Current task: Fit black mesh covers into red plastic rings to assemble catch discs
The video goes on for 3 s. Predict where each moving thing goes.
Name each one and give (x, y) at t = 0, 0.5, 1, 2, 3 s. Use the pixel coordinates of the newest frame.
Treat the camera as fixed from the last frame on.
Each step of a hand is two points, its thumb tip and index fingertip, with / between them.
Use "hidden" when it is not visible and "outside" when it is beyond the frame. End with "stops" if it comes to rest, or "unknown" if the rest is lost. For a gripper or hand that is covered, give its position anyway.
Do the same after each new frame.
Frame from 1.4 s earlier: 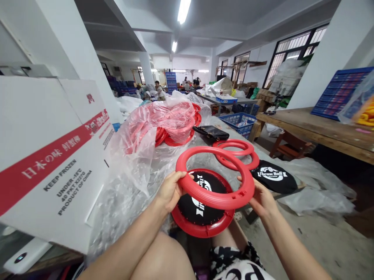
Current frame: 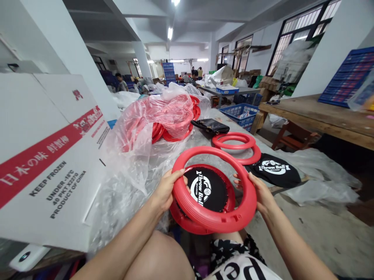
red plastic ring: (214, 189) (219, 199) stops
left hand: (187, 170)/(183, 173) (190, 175)/(188, 178) (191, 174)/(189, 178) (192, 174)/(190, 179) (191, 177)/(189, 176)

